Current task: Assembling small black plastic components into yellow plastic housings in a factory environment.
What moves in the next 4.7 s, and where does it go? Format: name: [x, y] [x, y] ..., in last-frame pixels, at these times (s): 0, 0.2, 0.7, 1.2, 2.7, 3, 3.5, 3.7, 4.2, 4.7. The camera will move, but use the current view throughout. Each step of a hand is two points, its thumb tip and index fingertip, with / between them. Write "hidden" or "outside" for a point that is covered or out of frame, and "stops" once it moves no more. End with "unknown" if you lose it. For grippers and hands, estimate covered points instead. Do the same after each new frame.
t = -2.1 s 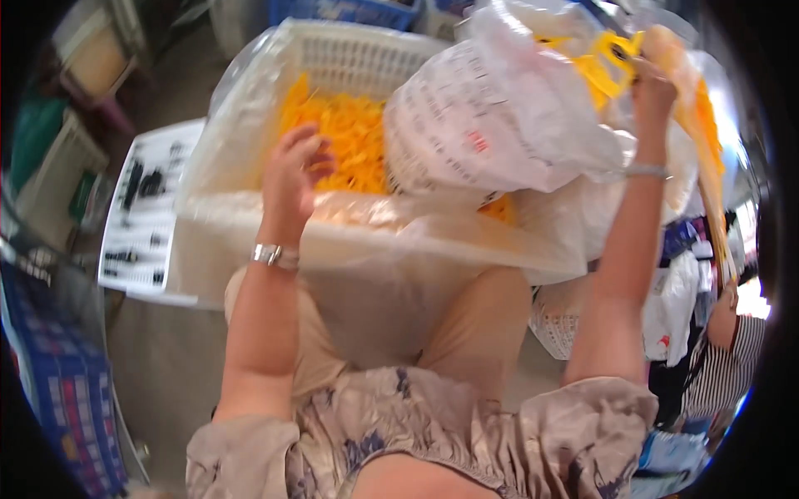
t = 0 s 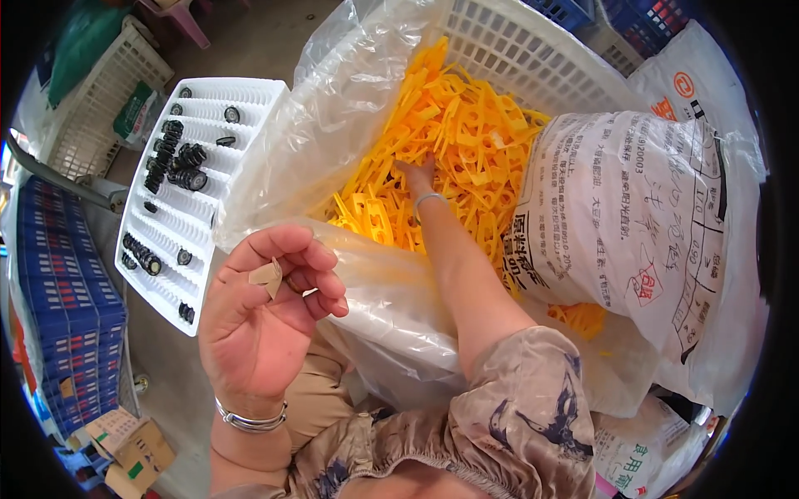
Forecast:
yellow plastic housing: hidden hidden hidden [557, 239] [616, 326] [609, 293] [569, 274] [565, 295] [539, 300] [534, 315]
yellow plastic housing: hidden hidden hidden [524, 176] [559, 281] [546, 265] [551, 275] [555, 300] [530, 304] [524, 324]
yellow plastic housing: hidden hidden hidden [509, 188] [516, 312] [509, 301] [534, 295] [547, 318] [522, 318] [517, 335]
left hand: [259, 275]/[298, 229] [264, 277]/[307, 235] [274, 249]/[310, 215] [493, 218]/[481, 132] [539, 299]/[574, 254] [527, 283]/[562, 232] [536, 280]/[560, 217] [570, 290]/[578, 272] [551, 282]/[551, 279] [570, 294]/[533, 296]
right hand: [402, 161]/[427, 154] [393, 164]/[428, 154] [443, 171]/[447, 156] [572, 206]/[550, 184] [641, 284]/[610, 242] [629, 289]/[623, 236] [592, 277]/[604, 241] [589, 286]/[608, 251] [591, 317]/[610, 269] [556, 319]/[575, 299]

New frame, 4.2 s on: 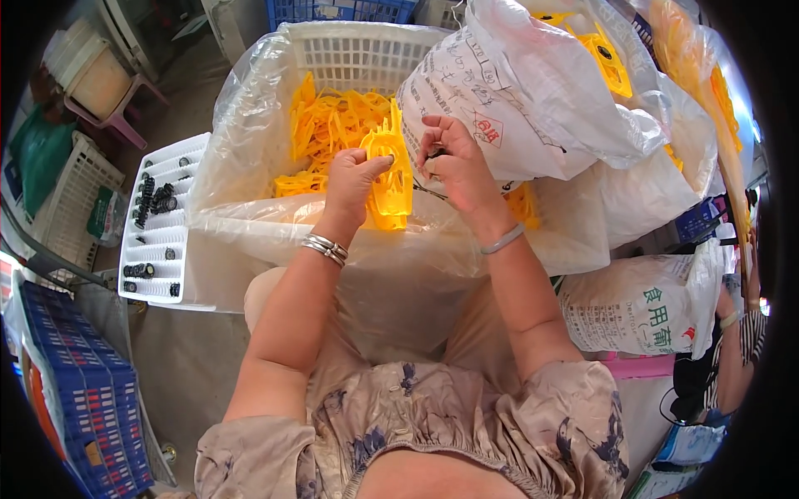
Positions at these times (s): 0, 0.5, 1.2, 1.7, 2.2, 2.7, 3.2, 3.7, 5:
yellow plastic housing: [392, 175] [400, 189] [403, 190] [405, 191] [408, 187] [409, 185] [408, 174] [393, 188] [393, 180]
yellow plastic housing: [387, 181] [396, 199] [396, 198] [399, 198] [401, 196] [402, 195] [399, 181] [385, 193] [384, 183]
yellow plastic housing: [388, 193] [398, 210] [398, 213] [402, 213] [403, 210] [403, 212] [398, 204] [385, 209] [382, 199]
small black plastic ring: hidden hidden [414, 165] [410, 164] [413, 160] [413, 162] [429, 154] [404, 155] [462, 133]
small flat metal tool: hidden hidden hidden hidden hidden hidden [444, 163] [420, 165] [465, 158]
left hand: [390, 158]/[390, 157] [413, 161]/[390, 178] [401, 162]/[407, 162] [406, 164]/[409, 161] [403, 165]/[408, 157] [404, 165]/[409, 158] [403, 164]/[410, 154] [387, 164]/[393, 153] [383, 160]/[385, 154]
right hand: [432, 162]/[424, 126] [414, 181]/[389, 145] [415, 178]/[412, 152] [410, 180]/[407, 150] [416, 173]/[408, 147] [418, 172]/[410, 148] [428, 166]/[426, 146] [402, 171]/[401, 150] [469, 129]/[454, 141]

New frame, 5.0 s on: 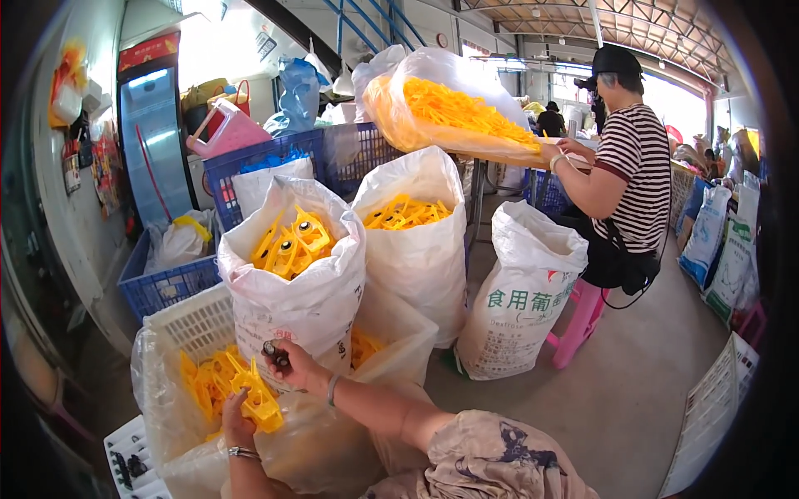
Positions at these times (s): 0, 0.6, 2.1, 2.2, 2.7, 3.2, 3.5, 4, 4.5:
small black plastic ring: [268, 348] [267, 353] [265, 368] [264, 377] [262, 387] stops
small flat metal tool: [281, 361] [287, 367] [279, 369] hidden hidden hidden hidden hidden [275, 388]
left hand: [244, 391]/[244, 387] [248, 389]/[248, 385] [242, 385]/[254, 387] [244, 386]/[256, 387] [250, 385]/[262, 388] [254, 389]/[253, 381] [246, 384]/[254, 383] stops
right hand: [270, 343]/[268, 355] [273, 348]/[270, 356] [273, 373]/[264, 363] [271, 384]/[263, 372] [268, 392]/[259, 380] stops

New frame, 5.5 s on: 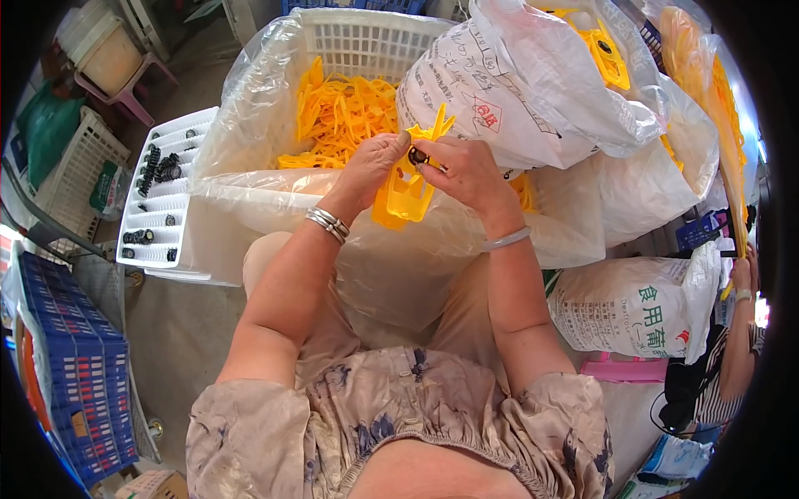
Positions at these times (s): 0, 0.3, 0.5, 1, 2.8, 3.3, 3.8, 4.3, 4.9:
yellow plastic housing: [411, 180] [411, 181] [411, 179] [423, 154] [412, 153] [411, 159] [594, 4] [605, 58] [605, 58]
yellow plastic housing: [395, 186] [395, 186] [395, 186] [407, 163] [400, 155] [397, 157] [388, 122] [388, 112] [407, 129]
yellow plastic housing: [390, 201] [390, 201] [391, 201] [401, 182] [390, 175] [386, 176] [385, 147] [382, 128] [400, 138]
small black plastic ring: [417, 155] [420, 156] [417, 155] [420, 142] [410, 151] [413, 155] outside [599, 50] [599, 50]
small black plastic ring: hidden hidden hidden hidden hidden hidden hidden [437, 161] [418, 165]
small flat metal tool: [437, 166] [437, 167] [436, 167] hidden hidden hidden outside hidden hidden
left hand: [405, 134]/[417, 148] [414, 150]/[420, 156] [411, 152]/[419, 153] [413, 147]/[421, 139] [412, 155]/[419, 136] [394, 159]/[402, 143] [379, 138]/[393, 115] [403, 146]/[400, 121] [409, 174]/[417, 152]
right hand: [426, 166]/[420, 144] [427, 169]/[421, 149] [425, 169]/[418, 146] [447, 137]/[444, 127] [438, 150]/[439, 147] [437, 154]/[441, 157] [649, 14]/[658, 12] [443, 111]/[418, 120] [431, 118]/[407, 127]

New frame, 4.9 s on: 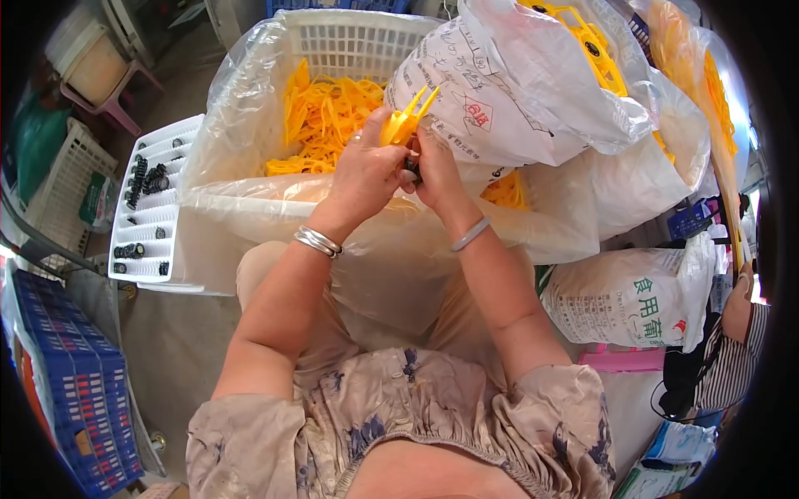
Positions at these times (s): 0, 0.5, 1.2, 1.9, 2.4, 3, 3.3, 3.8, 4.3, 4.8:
yellow plastic housing: [399, 131] [393, 134] [373, 146] [384, 146] [387, 146] [397, 158] [392, 169] [401, 153] stops
yellow plastic housing: [392, 141] [388, 149] [369, 175] [374, 181] [377, 184] [391, 196] [397, 197] [393, 185] stops
small black plastic ring: [411, 167] [414, 164] [392, 147] [396, 154] [401, 148] [407, 141] [398, 147] [405, 141] [402, 146] [402, 147]
left hand: [403, 177]/[409, 154] [405, 169]/[409, 151] [388, 151]/[387, 148] [391, 160]/[391, 157] [390, 136]/[384, 111] [390, 170]/[401, 138] [393, 158]/[400, 142] [394, 155]/[399, 132] [394, 150]/[399, 137] [391, 151]/[396, 139]
right hand: [423, 119]/[399, 129] [426, 116]/[410, 127] [399, 167]/[402, 136] [400, 169]/[404, 147] [404, 162]/[408, 141] [407, 153]/[414, 136] [403, 164]/[404, 140] [402, 157]/[415, 143] [401, 163]/[412, 148] [400, 164]/[412, 138]

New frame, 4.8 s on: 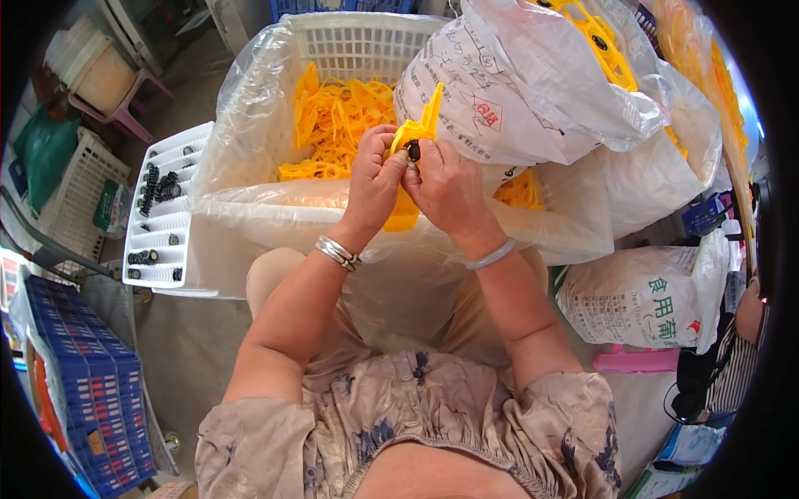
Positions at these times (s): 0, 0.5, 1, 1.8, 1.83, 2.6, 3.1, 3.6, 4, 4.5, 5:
yellow plastic housing: [411, 152] [408, 156] [419, 161] [419, 163] [417, 164] [423, 151] [597, 9] [600, 51] stops
yellow plastic housing: [403, 191] [403, 187] [401, 190] [401, 193] [399, 193] [403, 187] [383, 151] [394, 156] [408, 161] [404, 175] [404, 181]
small black plastic ring: [412, 150] [409, 145] [419, 148] [419, 154] [417, 152] [426, 140] [598, 2] [598, 45] stops
small black plastic ring: hidden hidden hidden hidden hidden hidden hidden [451, 162] [440, 166] [413, 147] [414, 151]
small flat metal tool: hidden hidden hidden hidden hidden hidden outside [579, 46] [511, 106] [434, 177] hidden
left hand: [399, 155]/[405, 142] [399, 151]/[405, 141] [404, 151]/[414, 138] [404, 150]/[412, 144] [402, 149]/[410, 144] [401, 156]/[406, 133] [363, 142]/[363, 113] [407, 161]/[407, 143] [429, 179]/[431, 159] [407, 151]/[408, 146] [400, 153]/[403, 151]
right hand: [409, 167]/[420, 141] [430, 157]/[433, 137] [439, 150]/[435, 146] [442, 154]/[435, 143] [439, 155]/[431, 144] [444, 149]/[443, 142] [655, 14]/[663, 6] [468, 118]/[441, 122] [453, 120]/[436, 118] [434, 152]/[431, 125] [411, 168]/[421, 140]

